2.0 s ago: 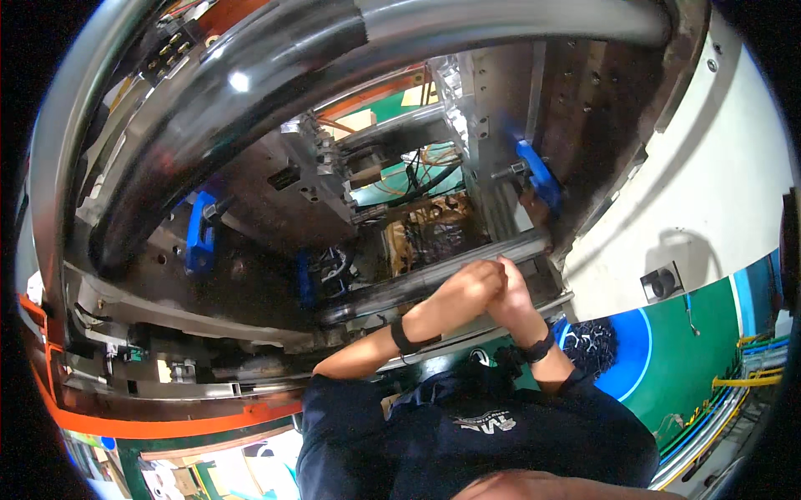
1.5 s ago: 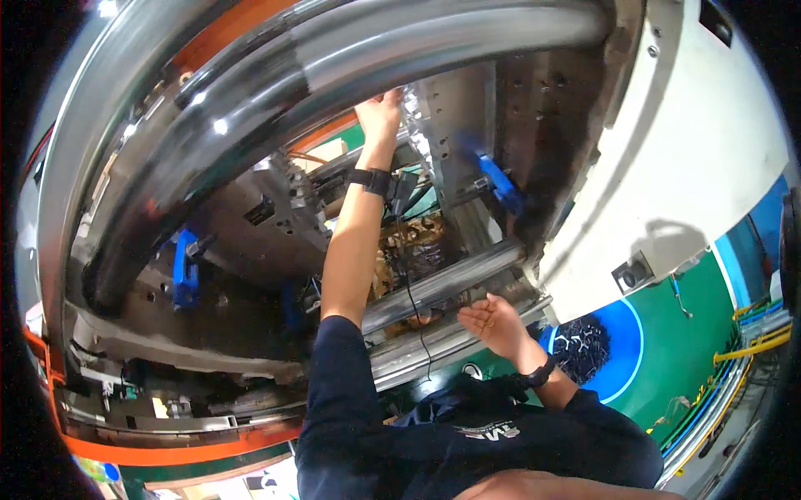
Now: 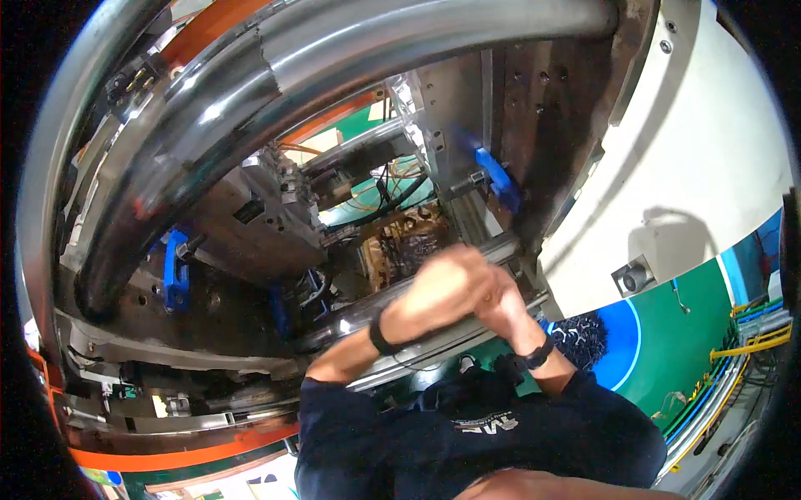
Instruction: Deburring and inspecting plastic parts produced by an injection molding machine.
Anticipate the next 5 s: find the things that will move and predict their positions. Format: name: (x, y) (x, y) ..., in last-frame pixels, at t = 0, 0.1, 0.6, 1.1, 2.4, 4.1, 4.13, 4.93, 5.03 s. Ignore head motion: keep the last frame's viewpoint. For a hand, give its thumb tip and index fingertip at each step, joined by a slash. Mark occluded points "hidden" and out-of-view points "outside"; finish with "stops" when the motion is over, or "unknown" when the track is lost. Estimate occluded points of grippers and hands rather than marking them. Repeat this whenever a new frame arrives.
left hand: (485, 275)/(485, 268) (482, 301)/(485, 293) (466, 311)/(473, 302) (459, 264)/(458, 259) (394, 92)/(392, 94) (447, 195)/(444, 191) (438, 175)/(436, 172) (403, 105)/(403, 109) (415, 104)/(410, 105)
right hand: (493, 264)/(469, 272) (487, 259)/(465, 266) (473, 273)/(462, 281) (479, 274)/(461, 285) (519, 309)/(510, 318) (499, 268)/(482, 279) (501, 270)/(484, 281) (507, 299)/(492, 310) (511, 300)/(496, 310)

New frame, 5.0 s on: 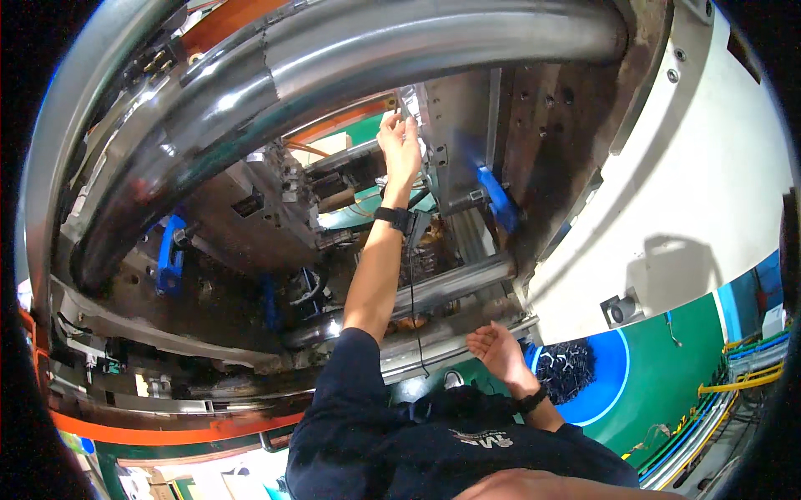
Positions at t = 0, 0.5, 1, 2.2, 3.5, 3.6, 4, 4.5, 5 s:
orange-framed sliding safety door: (163, 434) (163, 434) (163, 434) (342, 381) (350, 403) stops
deburring knife: hidden hidden hidden (317, 465) (317, 465) (317, 465) (317, 465) (316, 458) (343, 489)
black curved plastic clamp: hidden hidden hidden (335, 488) (335, 488) (335, 488) (335, 488) (333, 481) outside
left hand: (413, 120)/(408, 120) (387, 280)/(389, 275) (263, 461)/(251, 454) (491, 403)/(466, 379) outside outside (347, 493)/(343, 492) (337, 478)/(334, 477) outside
right hand: (494, 322)/(478, 331) (456, 341)/(445, 353) (373, 390)/(372, 404) (470, 387)/(466, 385) (294, 435)/(296, 437) (286, 433)/(289, 435) (298, 455)/(298, 455) (319, 455)/(316, 454) (342, 493)/(346, 491)

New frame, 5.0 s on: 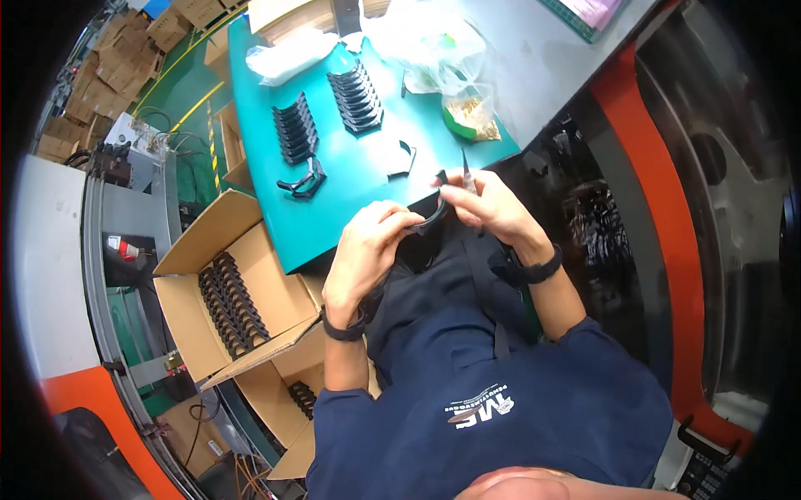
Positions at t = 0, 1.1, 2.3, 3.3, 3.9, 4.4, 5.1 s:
deburring knife: (471, 185) (523, 257) (502, 277) (491, 284) (482, 271) (471, 256) (453, 252)
black curved plastic clamp: (433, 215) (465, 267) (438, 264) (445, 266) (400, 274) (426, 261) (417, 247)
left hand: (406, 228)/(417, 214) (458, 282)/(418, 231) (443, 270)/(418, 230) (417, 261)/(431, 233) (389, 273)/(420, 262) (433, 274)/(438, 248) (420, 251)/(431, 247)
right hand: (447, 182)/(442, 188) (488, 266)/(483, 239) (459, 294)/(460, 263) (451, 292)/(453, 263) (528, 269)/(506, 256) (465, 265)/(474, 238) (452, 263)/(462, 239)

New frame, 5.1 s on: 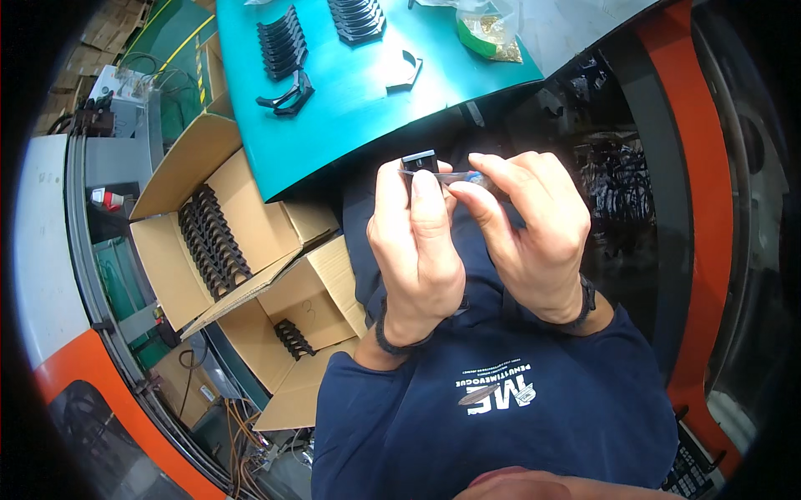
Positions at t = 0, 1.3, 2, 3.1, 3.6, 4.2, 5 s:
deburring knife: (468, 177) (465, 181) (495, 176) (504, 181) (538, 173) (589, 133) (511, 198)
black curved plastic clamp: (419, 165) (418, 162) (400, 189) (431, 175) (464, 173) (476, 180) (462, 172)
left hand: (422, 173)/(437, 170) (418, 174)/(433, 183) (373, 174)/(421, 192) (415, 178)/(446, 198) (457, 192)/(454, 183) (467, 190)/(418, 132) (472, 190)/(430, 137)
right hand: (465, 193)/(482, 161) (458, 194)/(476, 164) (485, 184)/(490, 171) (445, 188)/(437, 172) (485, 171)/(472, 161) (548, 150)/(512, 140) (500, 164)/(466, 174)

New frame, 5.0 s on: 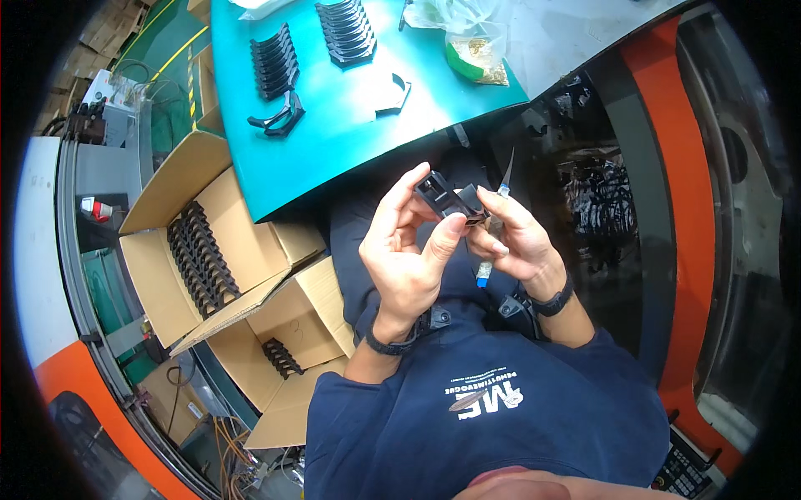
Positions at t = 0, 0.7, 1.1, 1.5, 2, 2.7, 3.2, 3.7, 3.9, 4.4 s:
deburring knife: (497, 221) (532, 206) (525, 194) (515, 184) (515, 175) (534, 154) (516, 167) (537, 186) (538, 205) (543, 210)
black curved plastic clamp: (451, 200) (455, 192) (460, 189) (436, 159) (413, 132) (352, 60) (358, 67) stops
black curved plastic clamp: (399, 97) (399, 97) (399, 97) (399, 97) (399, 97) (399, 97) (438, 126) (469, 204) (467, 217) (464, 225)
left hand: (460, 216)/(420, 164) (426, 200)/(396, 162) (445, 208)/(449, 178) (408, 183)/(432, 167) (387, 147)/(406, 131) (358, 70)/(348, 58) (427, 143)/(426, 130) (464, 221)/(414, 158) (459, 232)/(406, 170) (444, 233)/(403, 175)
right hand: (487, 188)/(454, 199) (484, 199)/(488, 160) (480, 191)/(479, 163) (466, 184)/(468, 151) (471, 169)/(472, 147) (487, 166)/(487, 153) (486, 166)/(484, 151) (493, 196)/(482, 174) (491, 226)/(481, 175) (491, 229)/(486, 172)

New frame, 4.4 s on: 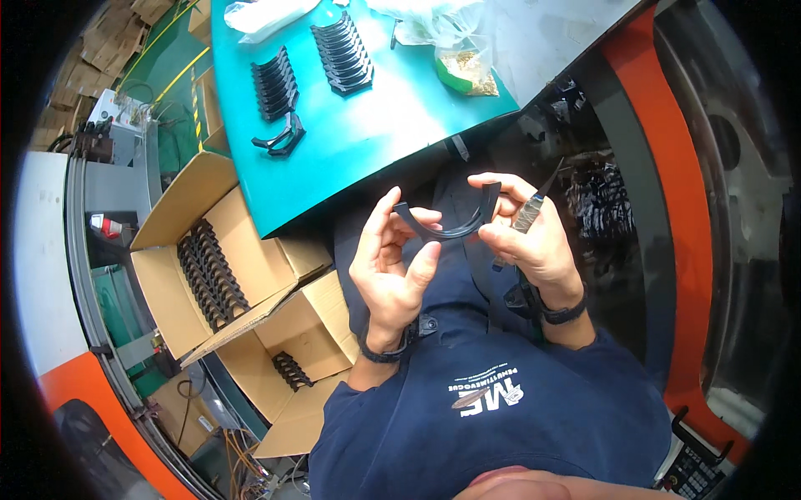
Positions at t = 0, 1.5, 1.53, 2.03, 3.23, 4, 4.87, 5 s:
deburring knife: (528, 214) (524, 218) (521, 219) (498, 227) hidden (461, 227) (466, 216) (464, 217)
black curved plastic clamp: (451, 231) (446, 214) (442, 215) (427, 217) (396, 208) (408, 245) (415, 229) (413, 228)
left hand: (433, 240)/(394, 189) (427, 230)/(397, 190) (425, 228)/(395, 190) (435, 229)/(404, 185) (423, 204)/(439, 192) (437, 241)/(427, 241) (439, 226)/(432, 233) (437, 226)/(432, 234)
right hand: (479, 235)/(473, 182) (479, 232)/(469, 191) (481, 233)/(468, 191) (448, 250)/(446, 216) (443, 240)/(451, 209) (462, 236)/(469, 198) (464, 225)/(477, 194) (462, 225)/(475, 196)

